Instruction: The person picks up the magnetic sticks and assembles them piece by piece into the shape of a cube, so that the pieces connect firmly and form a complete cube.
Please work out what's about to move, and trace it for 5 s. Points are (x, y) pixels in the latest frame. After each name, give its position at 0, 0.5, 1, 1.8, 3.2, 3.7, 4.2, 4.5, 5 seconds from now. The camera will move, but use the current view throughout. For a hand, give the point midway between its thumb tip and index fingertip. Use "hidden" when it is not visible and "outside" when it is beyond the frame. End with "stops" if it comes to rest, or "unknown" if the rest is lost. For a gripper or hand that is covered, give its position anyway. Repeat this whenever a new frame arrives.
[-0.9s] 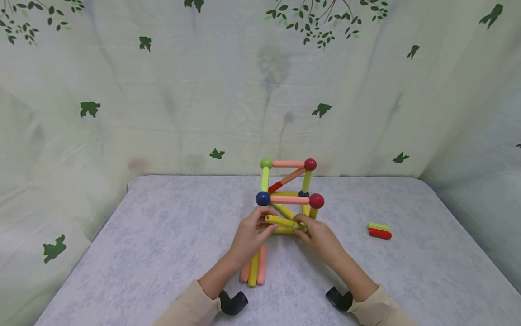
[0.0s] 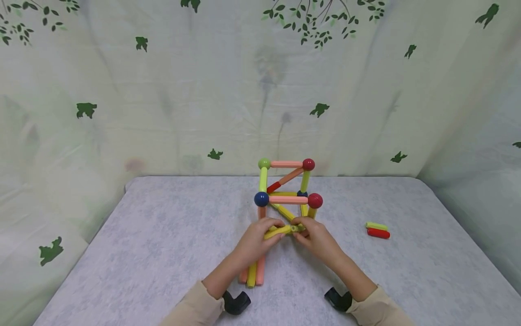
magnetic stick and ball cube frame: (287, 198) (287, 198) (287, 198) (287, 199) (293, 199) (299, 199) (298, 199) (298, 200) (291, 198)
long yellow magnetic stick: (278, 232) (281, 228) (281, 215) (281, 213) (278, 207) (276, 202) hidden hidden hidden
short lime green magnetic stick: (300, 228) (299, 231) (300, 224) (299, 224) (295, 226) (284, 226) hidden hidden hidden
left hand: (277, 231) (276, 225) (262, 204) (262, 202) (261, 191) (259, 182) (277, 198) (287, 210) (265, 198)
right hand: (283, 231) (278, 231) (278, 222) (280, 220) (298, 209) (285, 213) (324, 189) (324, 191) (310, 201)

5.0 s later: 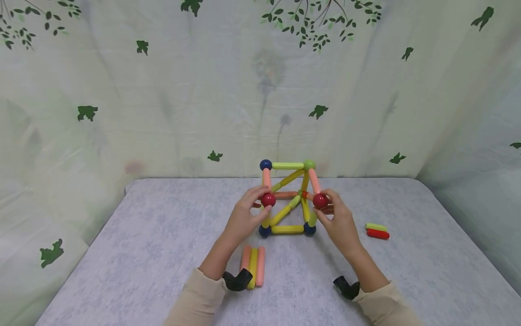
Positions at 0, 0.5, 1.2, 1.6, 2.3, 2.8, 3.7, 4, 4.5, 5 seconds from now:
long pink magnetic stick: (260, 266) (260, 266) (266, 269) (273, 240) (294, 200) stops
long pink magnetic stick: (245, 261) (245, 261) (245, 261) (245, 261) (245, 261) (245, 261) (245, 263) (238, 269) (242, 234) (256, 216)
short red magnetic stick: (378, 234) (378, 234) (378, 234) (378, 234) (378, 234) (378, 234) (377, 235) (377, 238) (340, 229) (300, 223)
left hand: (264, 199) (261, 198) (260, 198) (261, 198) (260, 198) (259, 197) (241, 254) (240, 260) (238, 228) (248, 215)
right hand: (309, 202) (287, 220) (259, 268) (269, 243) (290, 204) (289, 203) (362, 236) (363, 239) (326, 231) (288, 226)

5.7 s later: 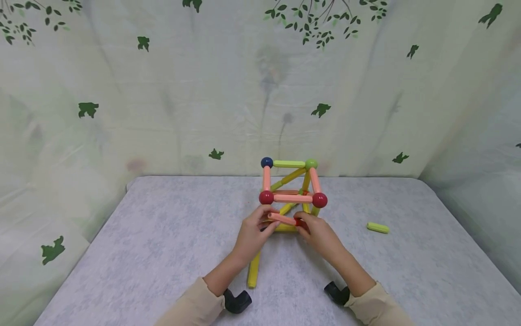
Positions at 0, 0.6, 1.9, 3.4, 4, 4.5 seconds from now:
long pink magnetic stick: (282, 219) (278, 229) (282, 220) (282, 205) stops
long yellow magnetic stick: (254, 269) (254, 269) (254, 269) (254, 269) (251, 263) (249, 255)
short lime green magnetic stick: (379, 227) (379, 227) (379, 227) (379, 227) (372, 225) (362, 216)
left hand: (271, 217) (279, 223) (265, 207) (258, 197) (253, 251) (253, 243)
right hand: (286, 225) (286, 226) (280, 225) (292, 215) (354, 224) (351, 214)

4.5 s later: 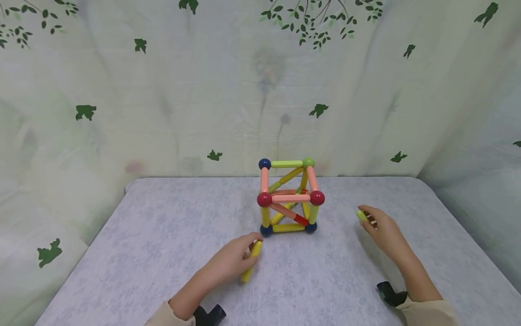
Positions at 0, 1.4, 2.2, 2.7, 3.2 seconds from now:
long yellow magnetic stick: (252, 261) (282, 166) (278, 176) (284, 168) (281, 166)
short lime green magnetic stick: (363, 217) (305, 185) stops
left hand: (254, 249) (269, 157) (272, 171) (270, 157) (263, 160)
right hand: (351, 215) (292, 187) (292, 188) (289, 183) (277, 168)

